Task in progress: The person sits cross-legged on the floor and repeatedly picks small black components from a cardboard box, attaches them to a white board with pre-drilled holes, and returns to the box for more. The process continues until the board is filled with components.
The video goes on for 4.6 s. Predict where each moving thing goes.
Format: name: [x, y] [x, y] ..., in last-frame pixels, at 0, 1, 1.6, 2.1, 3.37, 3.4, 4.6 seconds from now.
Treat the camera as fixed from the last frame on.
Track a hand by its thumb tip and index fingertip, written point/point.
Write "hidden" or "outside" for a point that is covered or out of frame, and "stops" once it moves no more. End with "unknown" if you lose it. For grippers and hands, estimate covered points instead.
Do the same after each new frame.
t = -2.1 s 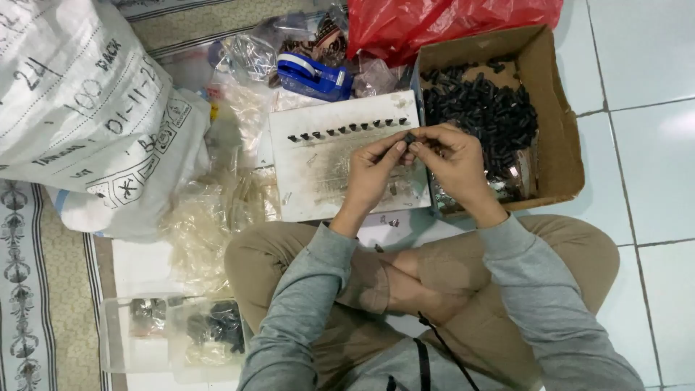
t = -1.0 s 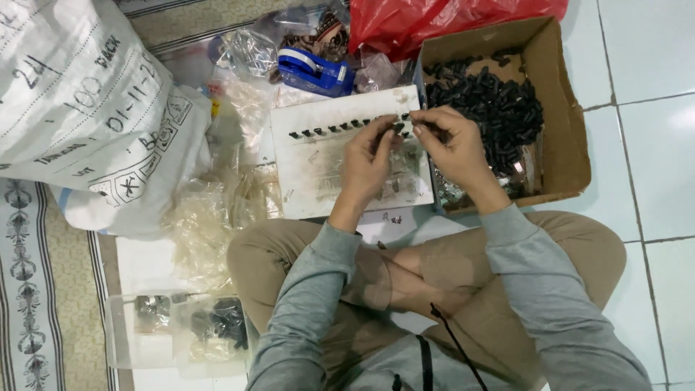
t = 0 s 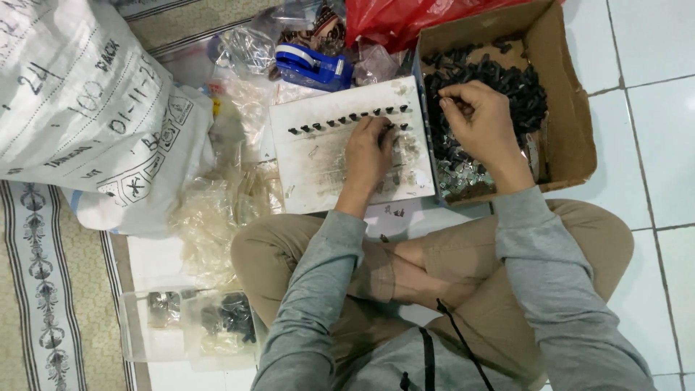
small black component: hidden hidden hidden hidden [442, 133] [434, 139] [401, 134]
left hand: [391, 131]/[389, 122] [444, 143]/[446, 135] [436, 107]/[433, 105] [459, 106]/[459, 104] [446, 137]/[446, 130] [436, 140]/[436, 132] [394, 135]/[398, 125]
right hand: [448, 102]/[441, 95] [502, 116]/[505, 101] [511, 92]/[502, 89] [466, 109]/[464, 117] [507, 83]/[499, 82] [503, 85]/[496, 84] [409, 129]/[405, 134]

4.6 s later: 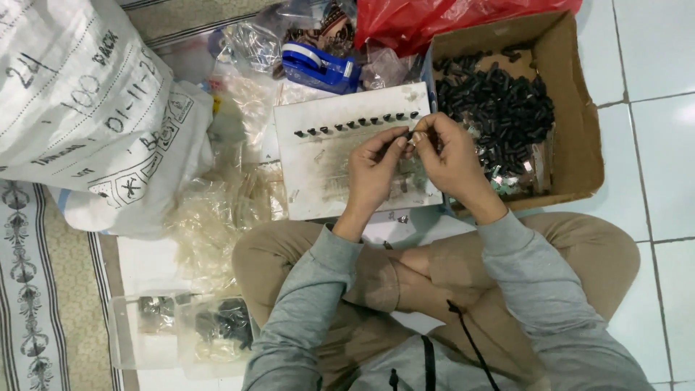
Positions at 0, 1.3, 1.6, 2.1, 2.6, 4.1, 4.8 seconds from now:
small black component: [408, 136] [395, 124] [390, 134] [391, 132] [390, 133] [398, 136] [398, 136]
left hand: [402, 137]/[405, 127] [376, 147]/[372, 130] [387, 167]/[377, 142] [393, 162]/[381, 136] [393, 161]/[381, 136] [475, 119]/[479, 114] [495, 110]/[495, 104]
right hand: [417, 132]/[413, 137] [402, 121]/[399, 121] [389, 132]/[393, 131] [393, 134]/[395, 132] [390, 138]/[391, 131] [505, 118]/[499, 122] [510, 109]/[508, 111]

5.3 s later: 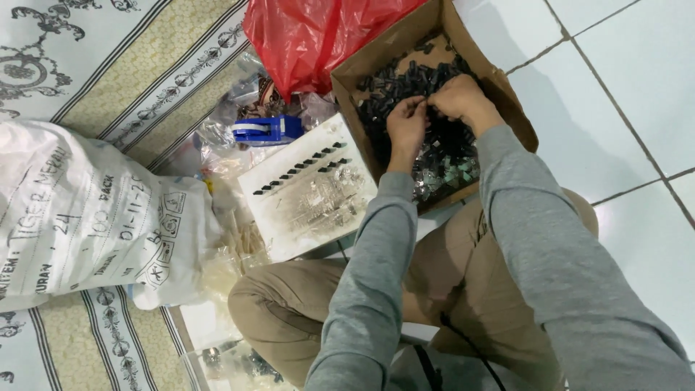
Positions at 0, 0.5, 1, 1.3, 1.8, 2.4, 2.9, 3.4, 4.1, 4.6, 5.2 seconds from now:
small black component: [420, 103] [418, 111] [340, 180] [337, 182] [341, 181] [350, 189] [349, 186] [344, 187] [317, 179] stops
left hand: [423, 103]/[423, 99] [421, 110]/[423, 110] [331, 191]/[335, 183] [322, 191]/[326, 183] [323, 193]/[325, 185] [330, 199]/[334, 189] [330, 196]/[333, 186] [323, 197]/[327, 188] [304, 222]/[293, 198] [306, 219]/[296, 194] [312, 218]/[297, 193]
right hand: [423, 99]/[436, 102] [459, 94]/[463, 104] [394, 131]/[392, 128] [343, 181]/[340, 183] [337, 180]/[337, 182] [345, 190]/[345, 190] [340, 189]/[339, 186] [337, 191]/[336, 187] [309, 182]/[307, 181] [315, 184]/[312, 180] [315, 185]/[308, 178]

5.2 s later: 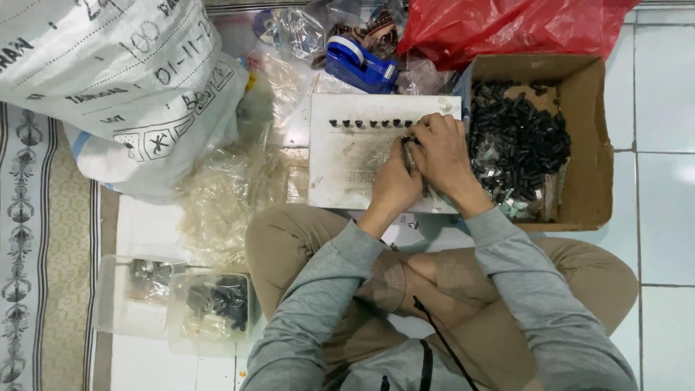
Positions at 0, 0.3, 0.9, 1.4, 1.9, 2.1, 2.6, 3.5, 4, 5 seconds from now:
small black component: hidden hidden hidden hidden hidden hidden hidden [534, 143] [440, 145] [461, 153]
left hand: [416, 173]/[400, 141] [426, 166]/[413, 146] [496, 192]/[498, 185] [472, 123]/[467, 114] [498, 129]/[496, 130] [503, 141]/[502, 139] [518, 150]/[515, 149] [542, 145]/[537, 141] [438, 145]/[443, 140] [451, 151]/[459, 142]
right hand: [411, 144]/[412, 133] [430, 139]/[433, 127] [534, 176]/[536, 169] [514, 150]/[509, 152] [520, 148]/[511, 153] [531, 145]/[521, 147] [524, 150]/[519, 150] [561, 130]/[549, 133] [497, 144]/[493, 141] [472, 149]/[465, 154]

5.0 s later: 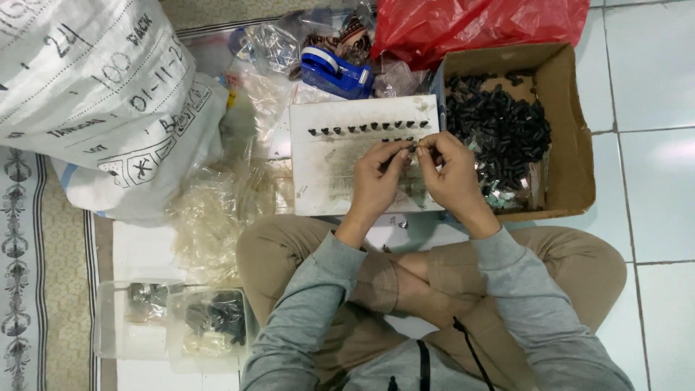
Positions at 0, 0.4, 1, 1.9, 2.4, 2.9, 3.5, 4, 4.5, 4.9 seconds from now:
small black component: [413, 150] [409, 152] [377, 139] [373, 140] [373, 139] [379, 138] [386, 136] stops
left hand: [404, 149]/[411, 140] [399, 152]/[406, 143] [364, 167]/[356, 145] [380, 171]/[365, 145] [379, 169]/[364, 143] [391, 163]/[378, 140] [471, 173]/[470, 167] [469, 127]/[470, 130] [475, 130]/[474, 135] [488, 130]/[487, 131]
right hand: [422, 145]/[416, 151] [418, 149]/[412, 152] [379, 141]/[380, 136] [375, 142]/[378, 137] [374, 145]/[376, 137] [386, 138]/[391, 128] [505, 154]/[509, 146] [505, 120]/[499, 128] [497, 133]/[493, 132] [504, 129]/[500, 137]

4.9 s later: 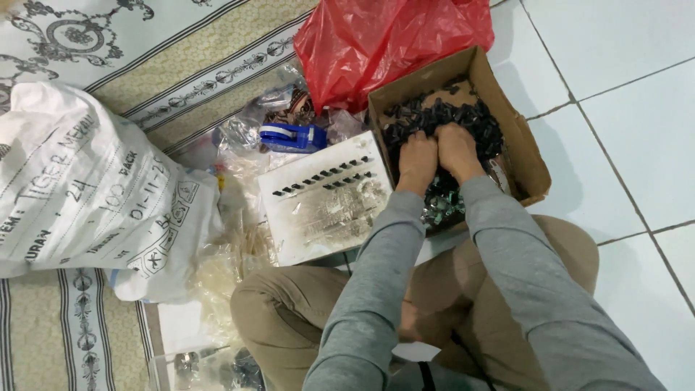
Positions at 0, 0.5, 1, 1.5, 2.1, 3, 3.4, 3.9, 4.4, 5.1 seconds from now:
small black component: hidden [419, 146] [349, 192] [347, 184] [351, 189] [345, 194] [311, 192] [301, 191] [306, 189] [310, 188]
left hand: [425, 147]/[426, 148] [423, 148]/[424, 137] [354, 194]/[356, 186] [358, 186]/[357, 180] [357, 188]/[357, 181] [350, 192]/[351, 185] [324, 230]/[300, 198] [333, 217]/[315, 189] [337, 213]/[318, 188] [357, 205]/[354, 210]
right hand: [441, 142]/[439, 150] [445, 118]/[444, 119] [370, 186]/[367, 186] [364, 180]/[364, 179] [368, 187]/[365, 187] [363, 190]/[360, 186] [329, 187]/[326, 185] [314, 184]/[310, 183] [316, 188]/[311, 182] [472, 183]/[487, 175]

